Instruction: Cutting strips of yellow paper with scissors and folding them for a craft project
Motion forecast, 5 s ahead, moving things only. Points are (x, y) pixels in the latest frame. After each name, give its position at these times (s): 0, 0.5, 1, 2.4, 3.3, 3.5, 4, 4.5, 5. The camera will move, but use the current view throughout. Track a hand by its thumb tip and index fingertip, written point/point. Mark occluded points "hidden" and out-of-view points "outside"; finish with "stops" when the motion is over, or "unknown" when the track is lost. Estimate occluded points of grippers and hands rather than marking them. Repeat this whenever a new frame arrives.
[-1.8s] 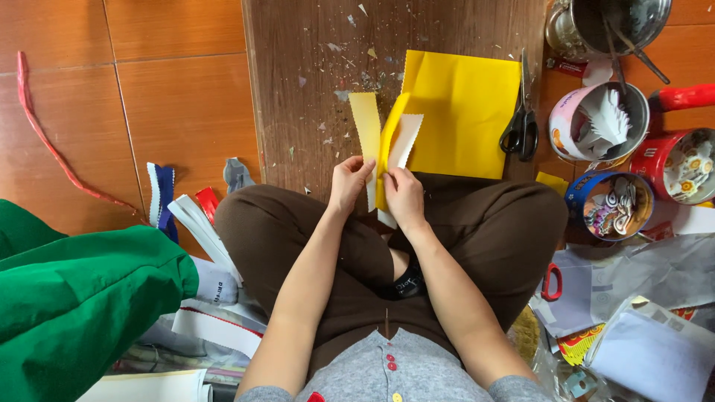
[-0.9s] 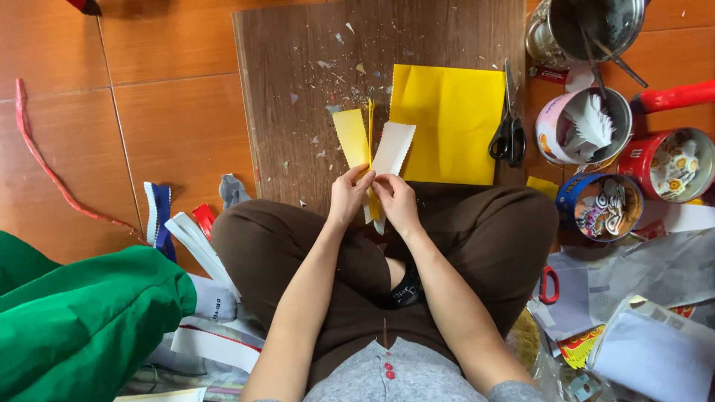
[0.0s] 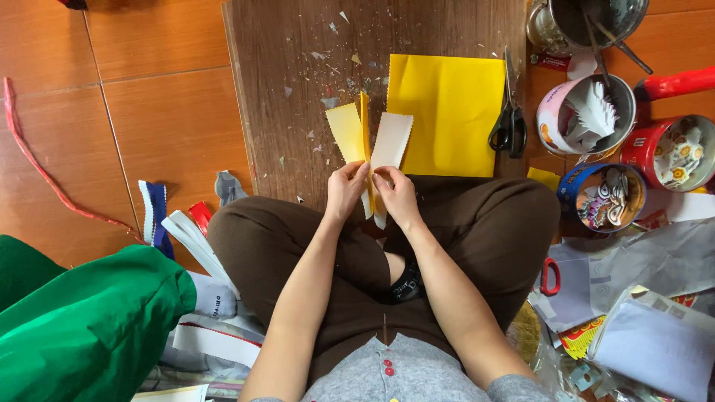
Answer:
yellow and white serrated paper strips: (370, 151) (372, 151) (373, 153) (372, 152) (378, 156) (383, 160) (374, 167) (369, 221) (355, 261)
left hand: (370, 163)/(368, 162) (370, 164)/(372, 164) (369, 164)/(371, 164) (360, 164)/(366, 164) (360, 176)/(339, 139) (365, 174)/(361, 152) (376, 165)/(375, 158) (378, 183)/(390, 172) (354, 214)/(372, 202)
right hand: (372, 174)/(372, 170) (368, 173)/(373, 169) (374, 173)/(375, 169) (369, 175)/(377, 168) (392, 171)/(411, 146) (392, 164)/(414, 148) (368, 189)/(368, 160) (414, 182)/(414, 157) (366, 225)/(358, 207)

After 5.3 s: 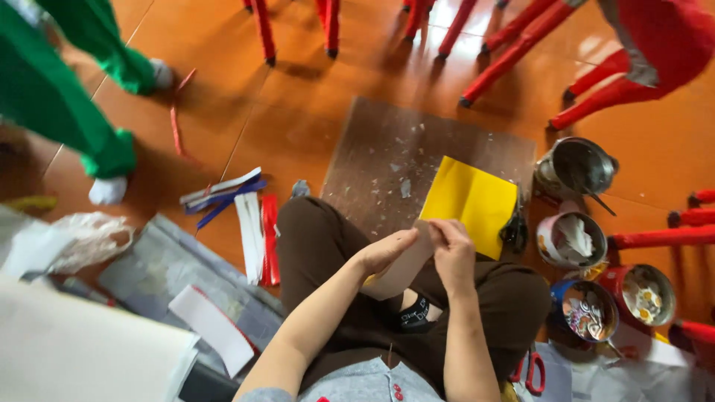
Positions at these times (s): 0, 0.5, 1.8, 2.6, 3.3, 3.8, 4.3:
yellow and white serrated paper strips: (402, 262) (397, 238) (387, 242) (396, 239) (397, 239) (386, 236) (393, 195)
left hand: (427, 233)/(431, 236) (417, 236)/(416, 235) (386, 232)/(387, 234) (379, 229)/(389, 229) (382, 232)/(389, 221) (390, 222)/(393, 227) (416, 217)/(410, 198)
right hand: (429, 226)/(427, 222) (453, 222)/(453, 204) (433, 247)/(433, 242) (414, 238)/(414, 237) (413, 236)/(414, 236) (398, 234)/(402, 222) (489, 241)/(499, 234)

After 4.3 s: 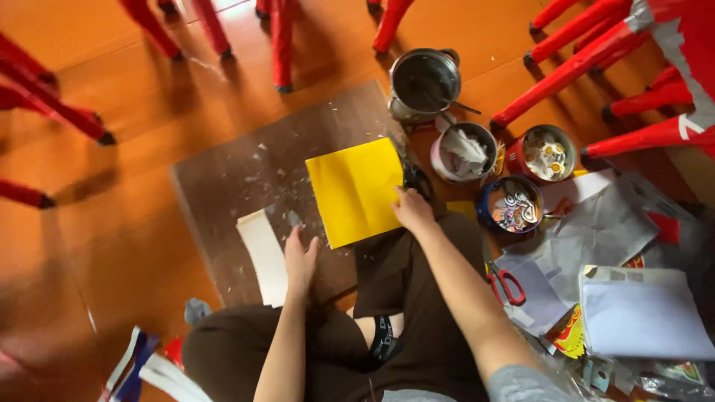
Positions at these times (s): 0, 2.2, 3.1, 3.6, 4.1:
yellow paper sheet: (357, 191) outside outside hidden hidden
right hand: (393, 204)/(397, 187) (682, 310)/(683, 315) outside (351, 253)/(349, 244) (306, 274)/(300, 260)

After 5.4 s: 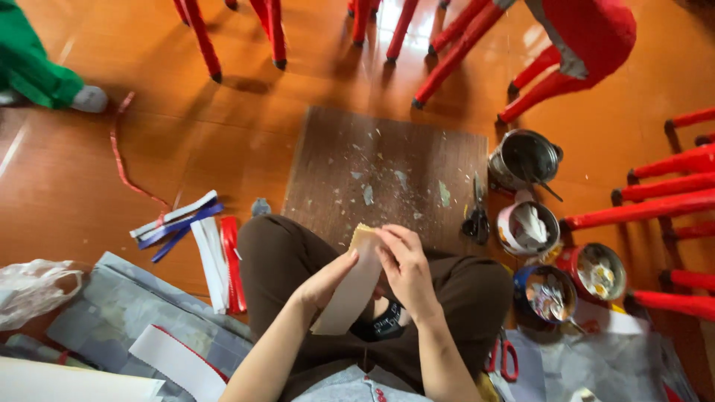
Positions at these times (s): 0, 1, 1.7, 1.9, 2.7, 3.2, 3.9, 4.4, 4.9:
yellow and white serrated paper strips: (351, 284) (345, 298) (344, 290) (347, 295) (351, 289) (351, 290) (351, 284) (350, 283) (350, 278)
left hand: (357, 254)/(379, 261) (362, 278)/(366, 268) (363, 269)/(359, 262) (361, 267)/(355, 259) (345, 251)/(347, 263) (345, 256)/(348, 265) (339, 252)/(346, 258) (336, 251)/(349, 256) (339, 253)/(343, 259)
right hand: (381, 249)/(378, 230) (385, 252)/(387, 252) (391, 256)/(388, 254) (372, 261)/(371, 259) (382, 256)/(380, 256) (374, 253)/(372, 252) (379, 251)/(380, 247) stops

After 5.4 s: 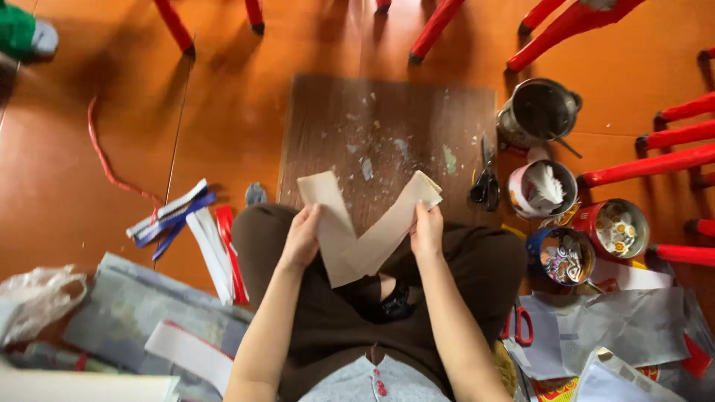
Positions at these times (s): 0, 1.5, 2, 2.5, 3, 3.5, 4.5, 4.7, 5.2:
yellow and white serrated paper strips: (333, 229) (380, 238) (386, 236) (372, 232) (332, 271) (327, 283) (364, 241) (369, 254) (369, 233)
white-backed serrated paper strips: (393, 223) (401, 208) stops
right hand: (417, 204)/(420, 200) (383, 242)/(378, 238) (387, 237)/(384, 231) (371, 238)/(367, 229) (368, 236)/(370, 205) (352, 237)/(342, 215) (402, 229)/(411, 232) (391, 246)/(394, 222) (417, 240)/(407, 238)

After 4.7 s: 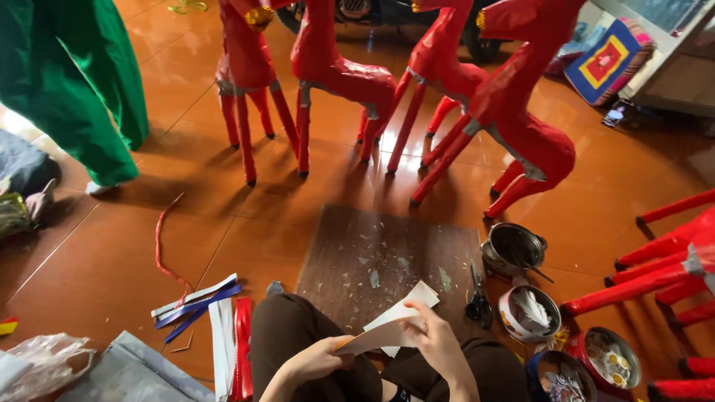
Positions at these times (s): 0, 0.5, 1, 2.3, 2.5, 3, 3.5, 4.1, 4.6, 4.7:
yellow and white serrated paper strips: (380, 335) (381, 316) (376, 320) (368, 321) (366, 324) (362, 349) (354, 376) (354, 386) (360, 357) (362, 358)
left hand: (344, 365)/(364, 355) (322, 325)/(338, 314) (319, 309)/(333, 288) (326, 317)/(322, 287) (322, 317)/(318, 290) (305, 350)/(314, 350) (326, 387)/(350, 355) (362, 394)/(360, 401) (368, 352)/(370, 359) (366, 345)/(371, 359)
right hand: (400, 323)/(401, 308) (420, 323)/(412, 325) (413, 326)/(405, 327) (409, 328)/(410, 335) (406, 331)/(406, 335) (413, 345)/(408, 338) (413, 363)/(400, 365) (405, 356)/(389, 356) (366, 335)/(375, 343) (366, 333)/(375, 342)

